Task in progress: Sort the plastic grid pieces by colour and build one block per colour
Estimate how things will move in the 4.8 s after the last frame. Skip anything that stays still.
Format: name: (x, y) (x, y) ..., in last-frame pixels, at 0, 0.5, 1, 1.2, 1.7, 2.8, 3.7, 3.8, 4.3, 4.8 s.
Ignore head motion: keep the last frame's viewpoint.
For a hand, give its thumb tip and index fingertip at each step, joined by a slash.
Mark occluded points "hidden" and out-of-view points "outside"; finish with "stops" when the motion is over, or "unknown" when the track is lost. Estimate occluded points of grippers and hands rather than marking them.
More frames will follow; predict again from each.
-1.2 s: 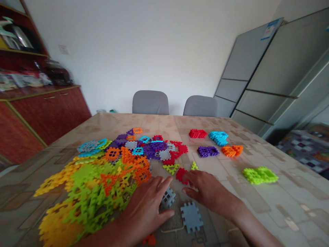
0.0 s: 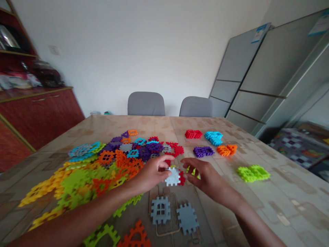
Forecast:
solid grey square piece: (173, 177) (185, 200) (192, 214) (192, 214) (188, 217) (189, 212) stops
left hand: (168, 171)/(175, 160) (149, 185)/(159, 175) (129, 182)/(140, 173) (138, 187)/(147, 174) (143, 182)/(152, 165) (154, 167)/(162, 161) (130, 155)/(135, 156) (131, 154)/(137, 154) (157, 163)/(159, 156) (149, 166)/(161, 153)
right hand: (184, 175)/(180, 168) (184, 198)/(181, 191) (195, 213)/(187, 205) (197, 210)/(191, 200) (200, 238)/(177, 201) (186, 208)/(176, 188) (163, 149)/(163, 145) (163, 149)/(163, 145) (163, 149)/(163, 145) (171, 148)/(170, 146)

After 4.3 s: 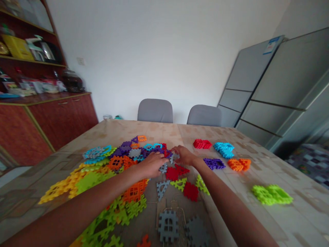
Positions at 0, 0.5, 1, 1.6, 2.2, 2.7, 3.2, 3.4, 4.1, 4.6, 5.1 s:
grey square piece with window: (163, 167) (161, 169) (147, 171) (170, 224) stops
grey square piece with window: (174, 158) (180, 163) (169, 226) hidden hidden hidden hidden hidden hidden hidden hidden
solid grey square piece: (135, 153) (135, 153) (135, 153) (135, 153) (135, 153) (135, 153) (135, 153) (136, 152) (134, 154) (159, 178) (200, 227)
grey triangular piece: hidden hidden hidden (151, 169) (151, 169) (151, 169) (148, 174) (157, 176) stops
left hand: (164, 173)/(167, 165) (156, 174)/(169, 162) (143, 175)/(155, 156) (155, 227)/(187, 211) outside/(180, 211) (149, 189)/(154, 178) (134, 181)/(134, 183) (131, 162)/(138, 160) (138, 153)/(143, 148) (155, 180)/(161, 160) outside/(181, 211)
right hand: (171, 158)/(171, 153) (180, 158)/(179, 156) (168, 218)/(164, 209) (188, 188)/(184, 189) (186, 192)/(181, 193) (176, 181)/(167, 183) (158, 174)/(149, 177) (163, 174)/(157, 178) (161, 175)/(156, 172) (160, 174)/(160, 172) (203, 219)/(199, 216)

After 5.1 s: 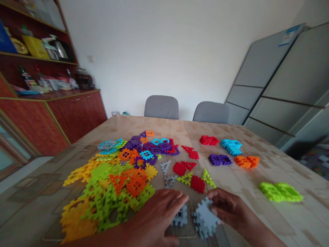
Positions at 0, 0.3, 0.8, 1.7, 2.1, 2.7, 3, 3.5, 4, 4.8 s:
solid grey square piece: hidden hidden hidden hidden hidden (119, 154) (121, 159) (125, 162) (124, 163) (143, 161)
light blue square piece with window: hidden hidden hidden hidden hidden hidden (119, 151) (118, 156) (118, 157) (130, 170)
left hand: (173, 245)/(189, 200) (171, 231)/(188, 200) (173, 228)/(186, 196) (146, 156)/(149, 148) unknown
right hand: (210, 208)/(207, 205) (212, 210)/(207, 205) (210, 240)/(194, 210) (204, 213)/(194, 193) (188, 186)/(176, 175) (184, 180)/(174, 175) (167, 170)/(161, 169) (123, 170)/(124, 155) (122, 171)/(125, 149) (147, 159)/(141, 156)

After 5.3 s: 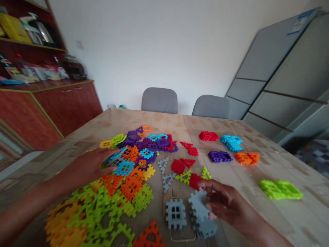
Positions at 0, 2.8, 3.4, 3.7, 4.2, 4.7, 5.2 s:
solid grey square piece: (200, 204) (203, 214) (206, 217) stops
grey square piece with window: hidden (155, 192) (178, 210) stops
left hand: (115, 163)/(119, 151) (142, 204)/(157, 176) (162, 233)/(180, 193) (164, 234)/(183, 194) (162, 231)/(181, 192) stops
right hand: (203, 202)/(196, 189) (207, 224)/(192, 195) (212, 241)/(190, 193) (211, 244)/(190, 192) outside/(188, 191) outside/(188, 190) (204, 244)/(190, 190)

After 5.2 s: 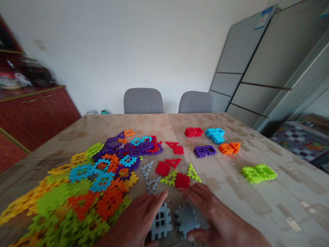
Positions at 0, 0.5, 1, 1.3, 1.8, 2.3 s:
solid grey square piece: (187, 220) (180, 221) (180, 219) (179, 217) (187, 218) (188, 217)
left hand: (147, 245)/(166, 197) (143, 246)/(157, 193) outside/(153, 193) outside/(156, 196) unknown
right hand: outside/(174, 193) outside/(163, 207) outside/(155, 206) (174, 246)/(164, 199) (195, 246)/(180, 205) (190, 233)/(178, 195)

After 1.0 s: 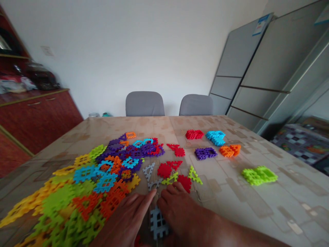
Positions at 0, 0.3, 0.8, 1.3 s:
solid grey square piece: (181, 220) (181, 219) (189, 220) (190, 218)
right hand: outside/(157, 208) outside/(165, 200) outside/(182, 206) (192, 234)/(180, 196)

